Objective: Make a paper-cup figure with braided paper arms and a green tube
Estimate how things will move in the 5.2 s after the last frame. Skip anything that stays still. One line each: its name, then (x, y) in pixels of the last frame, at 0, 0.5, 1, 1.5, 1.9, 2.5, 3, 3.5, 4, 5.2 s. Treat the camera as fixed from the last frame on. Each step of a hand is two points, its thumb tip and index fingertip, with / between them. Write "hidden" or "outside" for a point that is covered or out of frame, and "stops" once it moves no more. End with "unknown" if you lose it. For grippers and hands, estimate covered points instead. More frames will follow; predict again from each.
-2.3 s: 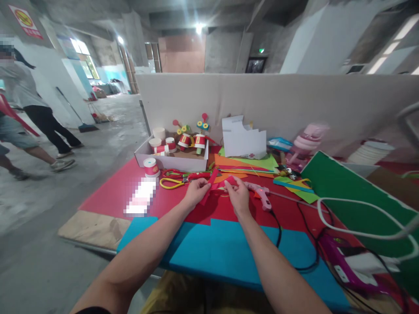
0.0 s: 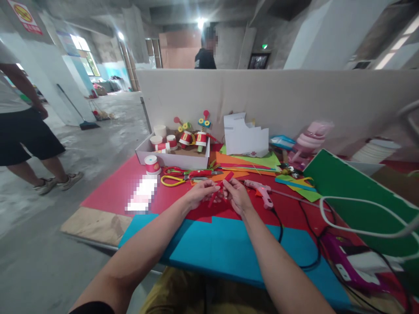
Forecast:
red paper strip: (214, 194) (215, 188) (214, 185) (214, 187) (214, 188) (214, 188) (214, 188) (217, 186) stops
red paper strip: (226, 181) (224, 182) (225, 182) (229, 181) (226, 180) (227, 181) (227, 179) (231, 179) (230, 178) (232, 173)
right hand: (223, 181)/(225, 184) (223, 181)/(224, 185) (220, 183)/(221, 184) (222, 183)/(222, 184) (222, 183)/(223, 181) (220, 184)/(221, 182) (219, 184)/(220, 187) (230, 177)/(231, 181) (231, 176)/(231, 178) (228, 178)/(230, 180)

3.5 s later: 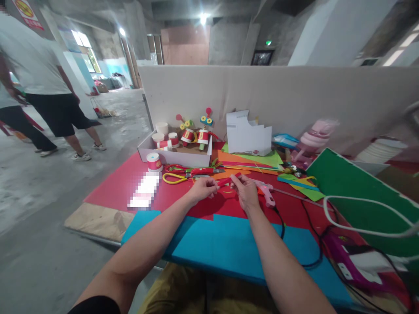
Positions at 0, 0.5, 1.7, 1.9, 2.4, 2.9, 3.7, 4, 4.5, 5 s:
red paper strip: (218, 184) (220, 183) (219, 185) (222, 183) (216, 196) (213, 197) (201, 190) (203, 187) (193, 162) (212, 198)
red paper strip: (232, 177) (232, 177) (233, 171) (238, 172) (221, 189) (225, 185) (223, 183) (220, 186) (215, 181) hidden
light green paper strip: hidden hidden hidden hidden hidden hidden (218, 182) (212, 183) (209, 158) (235, 174)
left hand: (223, 187)/(217, 190) (223, 186)/(217, 189) (225, 189)/(218, 192) (225, 186)/(221, 193) (218, 178)/(213, 184) (217, 177)/(215, 184) (209, 176)/(204, 181) (208, 181)/(205, 186) (196, 163)/(197, 168) (223, 182)/(219, 187)
right hand: (232, 175)/(233, 179) (232, 175)/(232, 177) (229, 176)/(232, 178) (235, 175)/(238, 178) (217, 189)/(216, 189) (226, 180)/(225, 181) (232, 176)/(229, 181) (218, 188)/(212, 184) (212, 192)/(205, 185) (233, 174)/(225, 171)

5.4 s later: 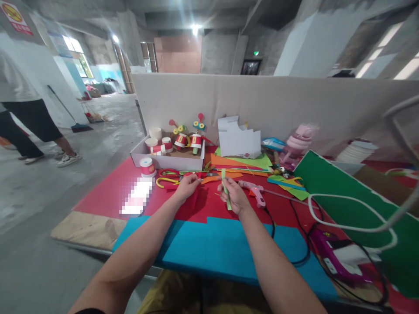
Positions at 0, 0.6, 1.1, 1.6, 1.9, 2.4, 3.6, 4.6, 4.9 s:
red paper strip: (195, 194) (199, 201) (200, 203) (200, 199) (199, 197) (196, 197) hidden hidden hidden
light green paper strip: (226, 189) (217, 197) (218, 198) (221, 198) (221, 201) (221, 201) (216, 206) (218, 185) (220, 174)
scissors with yellow and red handles: (179, 181) (179, 181) (179, 181) (179, 181) (179, 181) (179, 181) (180, 179) (158, 161) (163, 143)
left hand: (205, 179)/(200, 185) (211, 183)/(207, 186) (212, 185)/(208, 189) (211, 184)/(208, 185) (208, 181)/(205, 183) (207, 182)/(203, 184) (182, 174)/(184, 175) (149, 161)/(152, 160) (138, 152)/(137, 150)
right hand: (222, 179)/(219, 179) (210, 185)/(209, 187) (211, 184)/(211, 188) (213, 184)/(213, 186) (209, 187)/(212, 191) (212, 186)/(213, 189) (216, 209)/(220, 207) (212, 192)/(214, 195) (215, 175)/(213, 175)

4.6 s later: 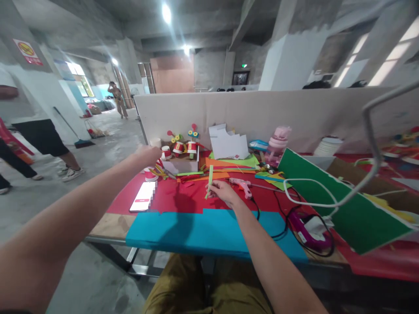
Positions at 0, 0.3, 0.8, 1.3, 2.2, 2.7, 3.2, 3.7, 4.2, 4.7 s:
light green paper strip: (210, 181) (212, 172) (231, 164) (236, 162) stops
scissors with yellow and red handles: (161, 164) (165, 149) (208, 173) (210, 181) stops
left hand: (153, 165)/(156, 164) (146, 157)/(145, 156) (206, 178)/(204, 176) (209, 187)/(210, 180) stops
right hand: (206, 186)/(207, 189) (208, 173)/(207, 174) (226, 166)/(227, 167) (228, 166)/(232, 168) stops

